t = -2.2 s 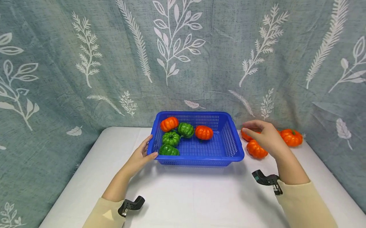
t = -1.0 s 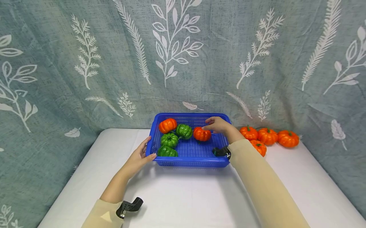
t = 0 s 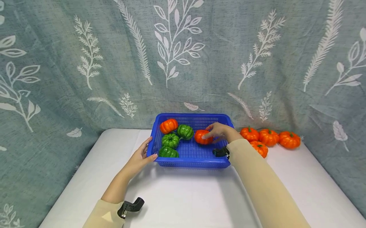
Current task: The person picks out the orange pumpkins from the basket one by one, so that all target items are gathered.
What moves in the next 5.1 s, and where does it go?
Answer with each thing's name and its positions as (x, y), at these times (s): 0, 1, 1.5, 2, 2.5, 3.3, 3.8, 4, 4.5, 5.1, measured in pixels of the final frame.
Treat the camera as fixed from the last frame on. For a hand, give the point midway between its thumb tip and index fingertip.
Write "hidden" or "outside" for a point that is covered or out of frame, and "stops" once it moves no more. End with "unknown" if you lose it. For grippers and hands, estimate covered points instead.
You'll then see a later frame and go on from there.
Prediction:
small orange pumpkin: (204, 137) (210, 133) (222, 130) (244, 132) (271, 139) (287, 152) (287, 155) (286, 155) (282, 154) (286, 155)
right hand: (207, 133) (213, 130) (224, 126) (246, 129) (272, 136) (285, 148) (287, 150) (287, 148) (282, 148) (282, 149)

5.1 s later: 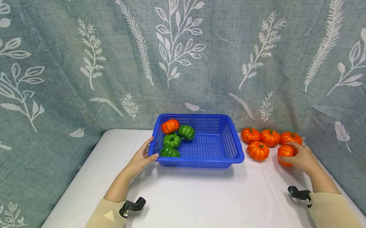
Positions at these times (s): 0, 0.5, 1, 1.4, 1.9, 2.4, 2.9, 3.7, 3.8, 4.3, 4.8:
small orange pumpkin: (287, 155) (284, 155) (281, 153) stops
right hand: (283, 149) (284, 149) (284, 149) (282, 148) (282, 148) (280, 140) (252, 128) (198, 119) (194, 118) (182, 119) (178, 121)

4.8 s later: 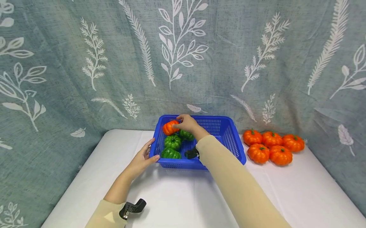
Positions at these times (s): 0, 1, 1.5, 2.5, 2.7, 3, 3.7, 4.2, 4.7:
small orange pumpkin: (171, 128) (176, 121) (199, 118) (283, 142) (294, 146) (305, 154) (310, 168) (309, 167) (308, 164)
right hand: (179, 122) (182, 116) (205, 114) (285, 137) (295, 142) (307, 149) (313, 162) (312, 160) (308, 157)

